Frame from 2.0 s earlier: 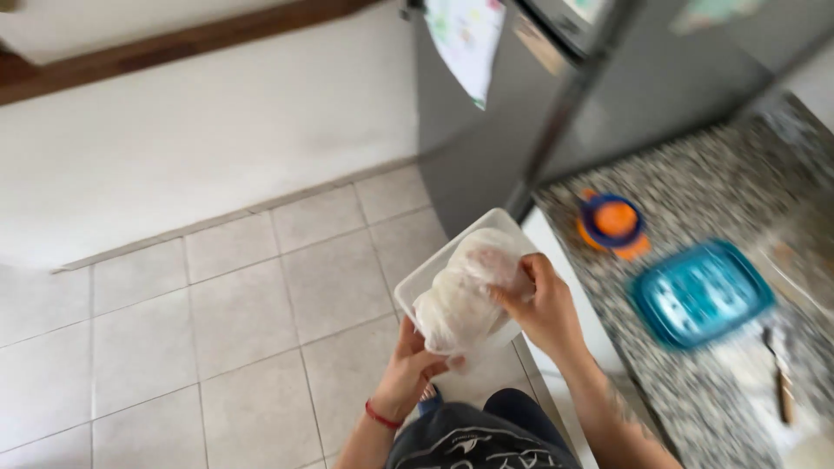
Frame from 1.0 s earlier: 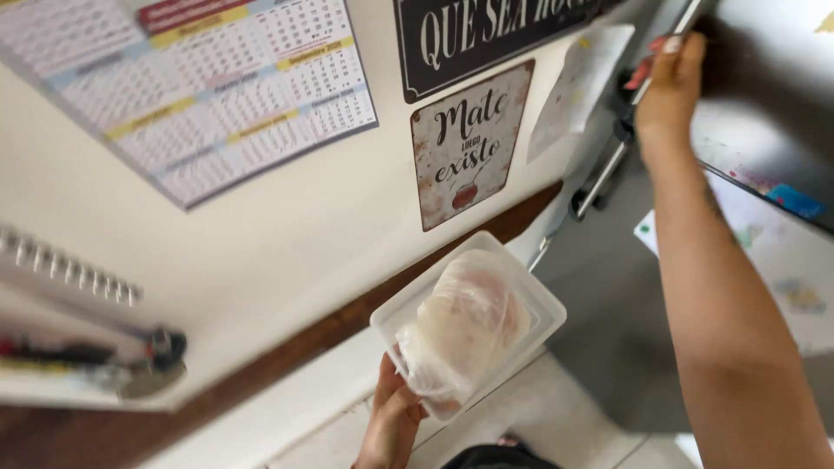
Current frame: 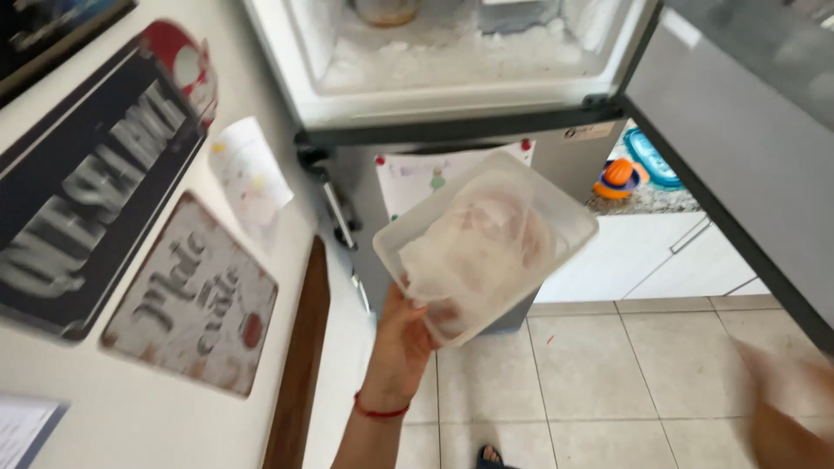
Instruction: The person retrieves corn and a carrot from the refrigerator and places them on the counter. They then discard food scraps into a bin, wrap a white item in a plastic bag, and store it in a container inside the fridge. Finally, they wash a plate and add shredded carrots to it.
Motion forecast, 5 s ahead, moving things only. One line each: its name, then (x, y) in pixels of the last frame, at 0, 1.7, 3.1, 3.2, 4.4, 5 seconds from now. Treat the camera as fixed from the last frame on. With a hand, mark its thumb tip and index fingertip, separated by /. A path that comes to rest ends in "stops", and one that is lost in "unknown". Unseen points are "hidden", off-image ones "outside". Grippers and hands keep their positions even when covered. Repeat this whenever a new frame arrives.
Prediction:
translucent plastic container with bagged food: (482, 248) outside hidden hidden hidden hidden
gray freezer door: (749, 143) outside (575, 136) (575, 136) hidden hidden
teal plastic lid: (654, 159) (654, 159) (654, 159) (654, 159) (643, 176) (739, 163)
right hand: (679, 309)/(723, 297) outside (817, 402)/(786, 393) outside/(818, 364) (806, 144)/(787, 137) outside/(819, 140)

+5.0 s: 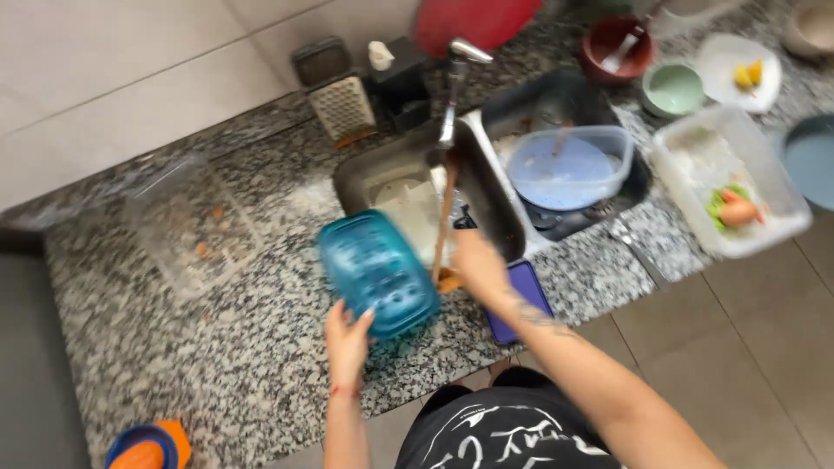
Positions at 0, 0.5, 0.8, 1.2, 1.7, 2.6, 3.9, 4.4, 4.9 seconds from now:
teal plastic lid: (377, 275) (415, 216) stops
clear ribbed plastic tray: (193, 229) (193, 229) (336, 244) (535, 191) (554, 162) stops
orange and blue citrus juicer: (143, 451) (143, 451) (143, 451) (143, 451) (143, 451) (257, 350) (551, 45) stops
purple rectangular lid: (519, 302) (519, 302) (519, 302) (519, 302) (519, 302) (464, 239) (481, 234) stops
left hand: (371, 311)/(344, 294) (234, 262)/(225, 240) (387, 307)/(400, 282) (467, 305)/(468, 276) (156, 448)/outside (277, 362)/(220, 351) unknown
right hand: (461, 254)/(454, 242) (493, 253)/(487, 232) (451, 276)/(444, 259) (592, 230)/(596, 204) (572, 252)/(579, 249) (464, 266)/(465, 255) (529, 60)/(521, 73) (661, 163)/(651, 151) outside

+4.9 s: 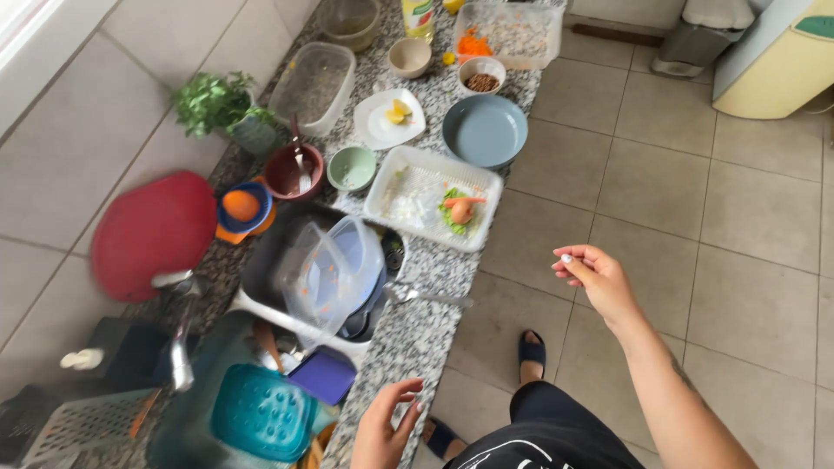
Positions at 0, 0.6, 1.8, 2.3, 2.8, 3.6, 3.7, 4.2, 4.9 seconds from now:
blue-gray deep plate: (485, 130) (485, 130) (485, 130) (485, 130) (482, 124) (468, 124) (455, 144) (308, 375) (261, 378)
clear ribbed plastic tray: (508, 33) (508, 33) (517, 15) outside outside (515, 16) stops
pile of shredded carrot: (474, 46) (474, 46) (484, 44) (501, 6) (490, 25) (479, 30) stops
chrome faucet lever: (172, 279) (172, 279) (172, 279) (172, 279) (172, 279) (172, 279) (172, 279) (172, 279) (152, 288)
left hand: (420, 403)/(421, 382) (507, 240)/(509, 240) (546, 84)/(546, 93) (535, 120)/(541, 130) (517, 113)/(490, 144) (516, 114)/(487, 135) (503, 140)/(465, 160) (330, 396)/(293, 422) (273, 415)/(238, 438)
right hand: (567, 257)/(557, 254) (632, 301)/(620, 299) (567, 17)/(559, 26) outside outside (566, 41)/(574, 62) (538, 45)/(537, 68) (225, 276)/(177, 263) (204, 308)/(179, 300)

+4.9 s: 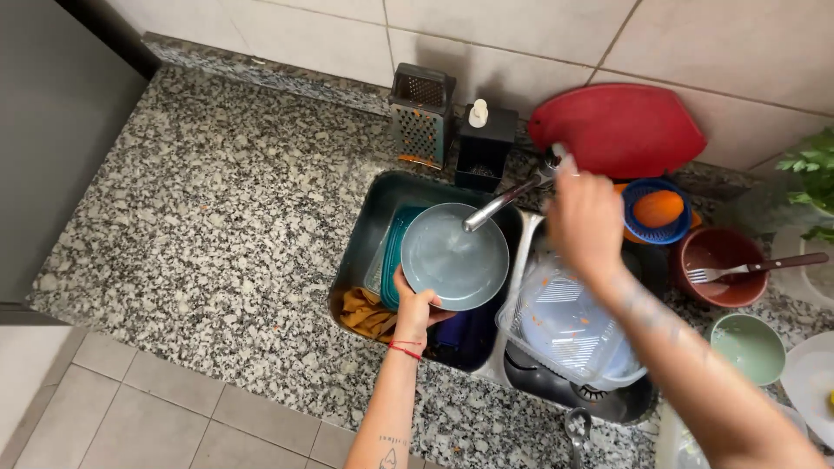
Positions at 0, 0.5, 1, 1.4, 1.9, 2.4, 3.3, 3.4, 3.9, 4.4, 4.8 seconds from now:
blue-gray deep plate: (455, 257) (453, 250) (460, 251) (450, 246) (409, 223) (398, 269) outside outside outside outside outside
left hand: (435, 304)/(407, 264) (437, 296)/(406, 258) (444, 295)/(413, 256) (421, 286)/(400, 238) (368, 246)/(385, 201) (348, 254)/(393, 227) outside outside outside outside outside
right hand: (543, 215)/(551, 189) (455, 278)/(443, 256) (450, 259)/(435, 235) (464, 292)/(452, 265) (566, 205)/(572, 161) (569, 234)/(572, 189) outside outside outside outside outside

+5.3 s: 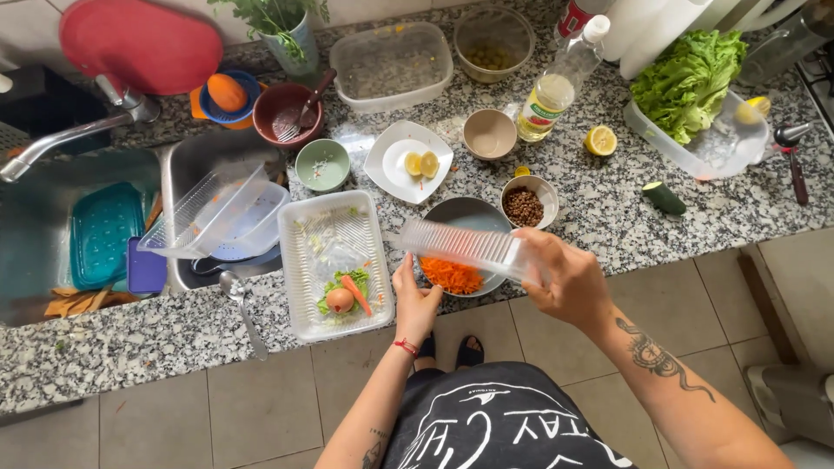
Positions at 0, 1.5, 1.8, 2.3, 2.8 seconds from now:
clear ribbed plastic tray: (472, 249) (621, 234) (636, 237) (624, 226) (624, 226)
left hand: (437, 288)/(408, 256) (446, 288)/(447, 272) (438, 296)/(437, 278) (435, 318)/(435, 298) (419, 332)/(421, 317)
right hand: (528, 268)/(518, 238) (678, 274)/(682, 256) (692, 276)/(659, 281) (547, 227)/(550, 227) (544, 203)/(555, 196)

